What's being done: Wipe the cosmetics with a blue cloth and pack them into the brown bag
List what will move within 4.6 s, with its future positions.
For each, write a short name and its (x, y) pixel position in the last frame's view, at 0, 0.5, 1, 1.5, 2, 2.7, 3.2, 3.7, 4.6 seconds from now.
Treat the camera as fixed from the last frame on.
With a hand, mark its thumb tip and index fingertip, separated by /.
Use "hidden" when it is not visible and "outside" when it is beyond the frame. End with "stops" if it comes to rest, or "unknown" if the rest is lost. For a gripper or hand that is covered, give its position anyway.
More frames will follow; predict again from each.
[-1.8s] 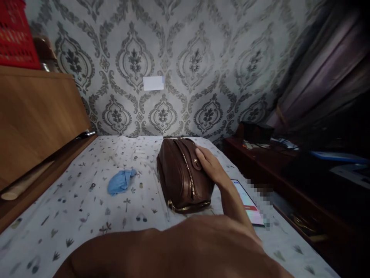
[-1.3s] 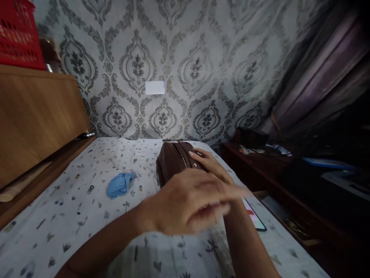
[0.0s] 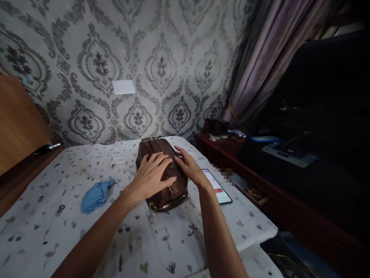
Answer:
left hand: (175, 176)/(173, 162) (173, 176)/(172, 162) (173, 175)/(172, 162) (173, 174)/(172, 161) (165, 161)/(169, 160) (145, 143)/(143, 145) (147, 138)/(144, 138) unknown
right hand: (174, 156)/(172, 146) (178, 157)/(171, 150) (176, 161)/(178, 161) (177, 168)/(173, 152) (159, 176)/(169, 157) (161, 176)/(166, 161) stops

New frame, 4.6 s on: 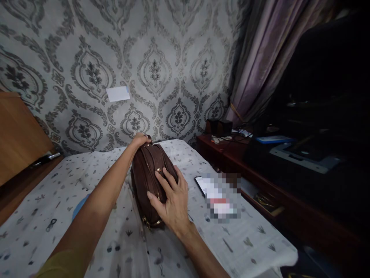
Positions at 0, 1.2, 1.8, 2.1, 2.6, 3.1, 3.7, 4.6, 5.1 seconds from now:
right hand: (151, 190)/(155, 173) (162, 184)/(158, 172) (161, 187)/(156, 176) (161, 188)/(156, 176) (160, 188)/(167, 167) (168, 184)/(172, 169) (160, 188)/(166, 172) (156, 193)/(158, 176) (156, 192)/(158, 176)

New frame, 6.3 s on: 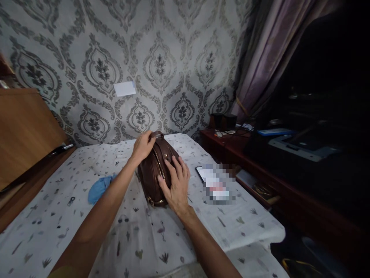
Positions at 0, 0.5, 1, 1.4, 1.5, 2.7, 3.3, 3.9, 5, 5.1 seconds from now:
left hand: (155, 137)/(156, 137) (161, 144)/(162, 139) (163, 139)/(162, 138) (163, 134)/(159, 140) (164, 135)/(159, 141) (165, 143)/(163, 143) (165, 142)/(163, 143) (165, 141)/(164, 141) (166, 147)/(165, 142) (167, 149)/(165, 142)
right hand: (162, 175)/(164, 161) (174, 171)/(173, 159) (170, 171)/(170, 161) (169, 171)/(169, 161) (169, 171)/(169, 161) (180, 181)/(184, 170) (175, 179)/(177, 166) (172, 182)/(172, 169) (155, 180)/(159, 166) (155, 180)/(159, 166)

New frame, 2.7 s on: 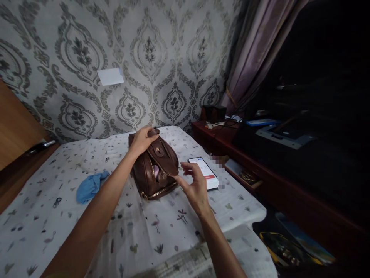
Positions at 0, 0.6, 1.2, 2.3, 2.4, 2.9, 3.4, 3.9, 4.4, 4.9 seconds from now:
left hand: (157, 136)/(155, 136) (157, 135)/(155, 136) (157, 134)/(156, 134) (158, 140)/(157, 135) (159, 143)/(157, 135) (158, 147)/(158, 135) (155, 139)/(157, 132) (140, 130)/(137, 139) (138, 133)/(137, 139) (137, 132)/(136, 138)
right hand: (173, 174)/(177, 163) (168, 172)/(170, 160) (165, 176)/(164, 162) (147, 175)/(152, 160) (147, 175)/(152, 160) (164, 163)/(170, 149) (149, 170)/(158, 151) (151, 170)/(150, 159) (139, 162)/(147, 146) (141, 160)/(145, 149)

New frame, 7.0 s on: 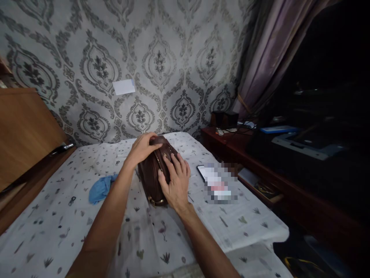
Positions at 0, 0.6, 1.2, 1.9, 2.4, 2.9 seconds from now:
left hand: (160, 144)/(160, 139) (149, 143)/(150, 148) (152, 145)/(154, 149) (169, 143)/(168, 143) (171, 142)/(165, 148) (168, 146)/(167, 145)

